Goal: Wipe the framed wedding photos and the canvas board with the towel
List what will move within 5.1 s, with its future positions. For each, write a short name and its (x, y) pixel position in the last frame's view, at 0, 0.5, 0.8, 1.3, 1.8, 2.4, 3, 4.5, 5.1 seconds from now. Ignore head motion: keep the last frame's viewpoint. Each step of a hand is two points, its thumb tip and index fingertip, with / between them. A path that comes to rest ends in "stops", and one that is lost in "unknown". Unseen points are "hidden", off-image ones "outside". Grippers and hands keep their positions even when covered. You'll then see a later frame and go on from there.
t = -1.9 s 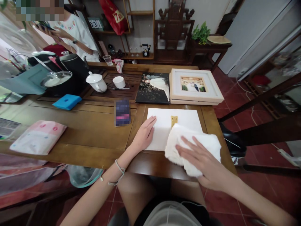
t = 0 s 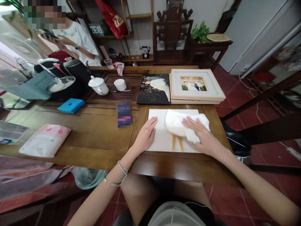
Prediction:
white towel: (187, 126) (187, 147) (189, 124) (176, 124) (177, 156) (178, 150) (165, 114) (189, 146) (185, 126)
left hand: (155, 128)/(160, 120) (155, 130)/(161, 121) (156, 130)/(162, 121) (156, 131)/(164, 123) (158, 134)/(163, 121) (156, 131)/(162, 121) (156, 129)/(162, 122) unknown
right hand: (195, 140)/(180, 122) (195, 163)/(180, 140) (194, 140)/(182, 122) (180, 138)/(169, 124) (175, 172)/(162, 153) (173, 165)/(160, 150) (162, 120)/(154, 114) (196, 157)/(181, 143) (191, 141)/(180, 127)

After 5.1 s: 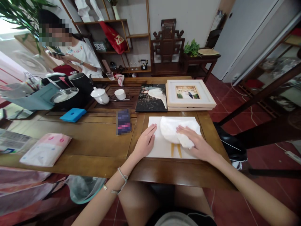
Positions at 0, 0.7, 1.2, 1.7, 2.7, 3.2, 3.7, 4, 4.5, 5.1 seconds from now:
white towel: (181, 131) (182, 124) (184, 137) (188, 146) (193, 163) (183, 122) (182, 143) (176, 127) (177, 154) (179, 151)
right hand: (187, 145)/(176, 132) (187, 137)/(177, 122) (198, 149)/(180, 134) (205, 161)/(184, 143) (210, 174)/(188, 159) (191, 136)/(178, 122) (193, 159)/(175, 143) (176, 138)/(164, 126) (183, 169)/(164, 154) (179, 168)/(162, 159)

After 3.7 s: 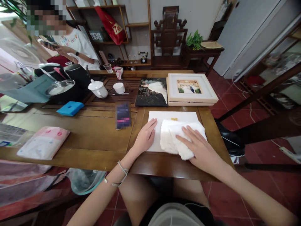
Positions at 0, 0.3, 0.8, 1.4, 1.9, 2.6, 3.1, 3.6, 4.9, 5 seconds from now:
white towel: (183, 138) (176, 121) (178, 148) (179, 145) (174, 121) (193, 117) (171, 118) (177, 148) (179, 120) (181, 132)
right hand: (193, 153)/(176, 137) (177, 133)/(165, 121) (183, 163)/(164, 149) (179, 162)/(162, 153) (169, 121)/(159, 119) (190, 114)/(185, 110) (168, 118)/(159, 111) (184, 165)/(162, 154) (181, 133)/(169, 120) (184, 148)/(169, 132)

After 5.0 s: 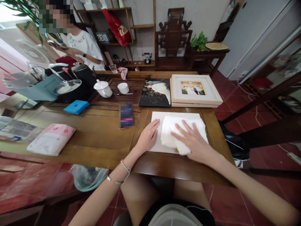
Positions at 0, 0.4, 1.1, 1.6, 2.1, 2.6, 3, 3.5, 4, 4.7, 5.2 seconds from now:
white towel: (183, 134) (185, 130) (191, 147) (189, 132) (183, 122) (178, 148) (177, 123) (178, 134) (162, 116) (191, 132) (193, 118)
right hand: (187, 150)/(171, 133) (189, 142)/(179, 123) (207, 161)/(184, 141) (186, 149)/(179, 128) (185, 134)/(173, 119) (179, 167)/(162, 150) (174, 139)/(165, 125) (186, 150)/(168, 138) (159, 123)/(151, 115) (192, 150)/(176, 134) (189, 127)/(183, 114)

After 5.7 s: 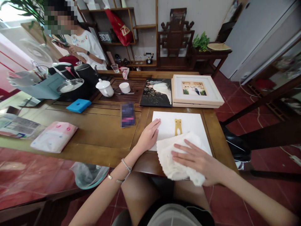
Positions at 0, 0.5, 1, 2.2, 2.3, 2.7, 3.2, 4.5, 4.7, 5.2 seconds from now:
white towel: (182, 156) (187, 132) (185, 121) (178, 153) (180, 147) (191, 128) (186, 127) (202, 152) (198, 141) (199, 149)
right hand: (196, 175)/(173, 157) (189, 148)/(176, 131) (183, 127)/(179, 116) (190, 169)/(171, 153) (190, 159)/(174, 145) (198, 145)/(183, 129) (190, 140)/(179, 128) (220, 169)/(193, 151) (213, 157)/(191, 142) (217, 164)/(192, 149)

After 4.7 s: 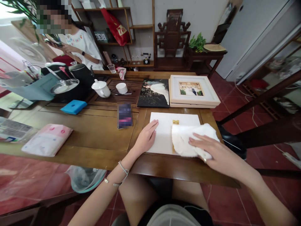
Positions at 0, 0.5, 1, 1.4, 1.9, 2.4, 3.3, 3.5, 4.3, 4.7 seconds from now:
white towel: (195, 141) (197, 149) (191, 121) (175, 117) (191, 117) (177, 115) (179, 126) (177, 123) (177, 135) (174, 126)
right hand: (210, 157)/(188, 142) (214, 164)/(189, 149) (190, 130)/(182, 119) (180, 127)/(168, 119) (188, 124)/(181, 118) (176, 123)/(169, 118) (180, 140)/(165, 132) (175, 138)/(164, 130) (181, 152)/(165, 141) (179, 137)/(164, 130)

